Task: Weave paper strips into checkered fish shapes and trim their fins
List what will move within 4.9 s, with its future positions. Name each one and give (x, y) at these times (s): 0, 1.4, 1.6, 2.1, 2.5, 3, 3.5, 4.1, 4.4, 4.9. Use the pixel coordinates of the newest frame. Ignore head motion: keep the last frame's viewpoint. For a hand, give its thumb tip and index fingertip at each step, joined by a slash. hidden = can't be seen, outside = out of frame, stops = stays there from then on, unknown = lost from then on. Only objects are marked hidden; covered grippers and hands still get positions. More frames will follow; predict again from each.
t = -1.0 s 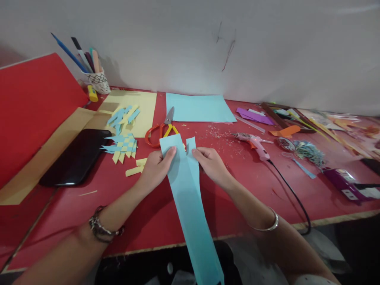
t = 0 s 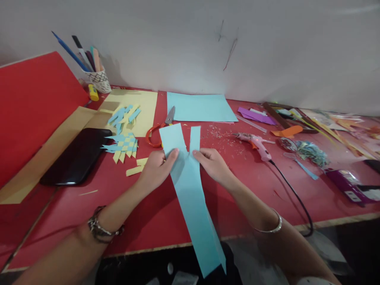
wide light blue paper piece: (189, 190) (181, 173) (182, 165) (179, 159) (171, 147) (171, 144) (174, 144) (171, 145) (166, 145) (165, 142)
narrow light blue paper strip: (195, 158) (196, 162) (198, 157) (193, 160) (193, 155) (191, 153) (193, 156) (190, 148) (193, 143) (194, 141)
left hand: (179, 151)/(163, 165) (173, 147)/(165, 163) (176, 148)/(172, 161) (179, 155)/(167, 167) (173, 147)/(158, 163) (173, 147)/(157, 163) (176, 148)/(163, 164) (175, 148)/(166, 163) (179, 151)/(164, 165) (173, 147)/(162, 163)
right hand: (193, 151)/(205, 161) (195, 148)/(203, 161) (200, 144)/(207, 157) (190, 153)/(198, 165) (192, 148)/(201, 163) (188, 155)/(196, 164) (195, 148)/(207, 161) (191, 153)/(204, 164) (195, 148)/(207, 160) (188, 155)/(194, 161)

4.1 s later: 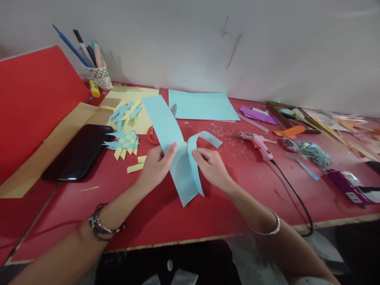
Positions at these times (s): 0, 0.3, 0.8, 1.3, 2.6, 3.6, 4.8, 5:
wide light blue paper piece: (172, 142) (168, 143) (166, 139) (166, 142) (145, 132) (198, 120) (197, 112) (197, 112)
narrow light blue paper strip: (192, 146) (195, 141) (196, 139) (200, 135) (192, 163) (194, 162) (196, 163) (207, 170)
left hand: (177, 146)/(167, 161) (180, 149)/(165, 163) (175, 144)/(163, 161) (183, 150)/(170, 165) (164, 134)/(159, 151) (193, 195)/(206, 183) (197, 174)/(210, 171) (198, 171)/(213, 167)
right hand: (192, 151)/(205, 163) (196, 147)/(208, 159) (189, 153)/(195, 159) (194, 147)/(209, 160) (196, 173)/(215, 177) (216, 110)/(217, 111) (201, 155)/(199, 160) (218, 172)/(217, 178)

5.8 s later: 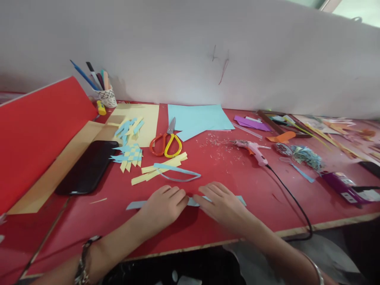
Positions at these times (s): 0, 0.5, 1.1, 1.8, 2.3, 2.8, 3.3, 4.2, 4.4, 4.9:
left hand: (180, 199)/(183, 201) (168, 205)/(173, 208) (169, 202)/(165, 208) (164, 204)/(162, 210) (161, 209)/(162, 213) (159, 207)/(154, 215) (160, 203)/(149, 214) (149, 206)/(139, 215) (147, 205)/(136, 218) (147, 205)/(149, 201)
right hand: (202, 199)/(197, 199) (201, 205)/(198, 208) (188, 202)/(190, 207) (192, 198)/(195, 205) (186, 205)/(184, 210) (180, 204)/(183, 209) (177, 199)/(184, 205) stops

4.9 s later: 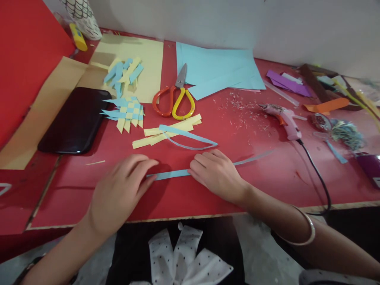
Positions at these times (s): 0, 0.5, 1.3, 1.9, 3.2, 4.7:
narrow light blue paper strip: (205, 170) (206, 169) (207, 170) (203, 170) (191, 173) (189, 173)
left hand: (154, 173)/(155, 168) (188, 206)/(183, 178) (152, 205)/(157, 181) (181, 187)/(184, 174) (188, 169)/(180, 177) (168, 169)/(158, 176)
right hand: (191, 167)/(196, 173) (192, 167)/(196, 173) (191, 167)/(196, 172) (206, 173)/(206, 176) (215, 167)/(219, 171) (233, 162)/(238, 168)

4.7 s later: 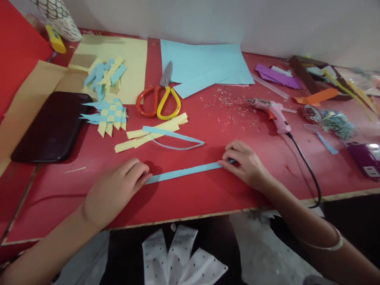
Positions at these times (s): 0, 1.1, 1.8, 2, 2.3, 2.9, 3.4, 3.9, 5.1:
narrow light blue paper strip: (175, 174) (175, 179) (177, 179) (175, 180) (175, 180) (179, 171) (190, 139) (180, 145) (153, 152)
left hand: (150, 172)/(143, 179) (174, 180)/(169, 179) (152, 181)/(144, 189) (128, 188)/(124, 195) (115, 198)/(140, 186) (175, 175)/(178, 169) (191, 145)/(181, 150) (183, 146)/(179, 149) (178, 148)/(168, 157)
right hand: (220, 159)/(226, 165) (222, 166)/(229, 168) (230, 157)/(236, 164) (231, 157)/(236, 163) (232, 157)/(231, 158) (194, 168)/(193, 169) (202, 137)/(200, 140) (198, 142)/(200, 150) (199, 149)/(199, 154)

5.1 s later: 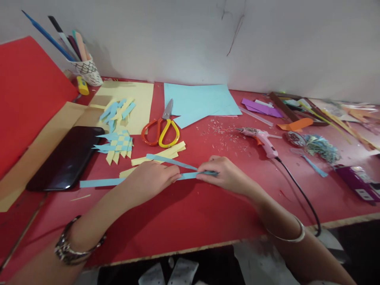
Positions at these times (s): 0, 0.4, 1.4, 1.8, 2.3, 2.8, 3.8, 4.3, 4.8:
narrow light blue paper strip: (154, 179) (153, 180) (150, 186) (152, 192) (149, 193) (158, 194) (182, 179) (181, 180) (163, 214)
left hand: (177, 175)/(167, 182) (185, 178)/(177, 182) (183, 175)/(174, 189) (186, 182)/(181, 181) (180, 181)/(169, 195) (186, 187)/(175, 199) (181, 178)/(170, 191) (182, 178)/(168, 192) (191, 200)/(176, 217)
right hand: (195, 175)/(196, 180) (192, 176)/(194, 184) (195, 175)/(191, 167) (192, 177)/(199, 188) (189, 182)/(189, 181) (188, 184)/(194, 190) (205, 170)/(213, 178) (199, 174)/(199, 175) (199, 198)/(201, 205)

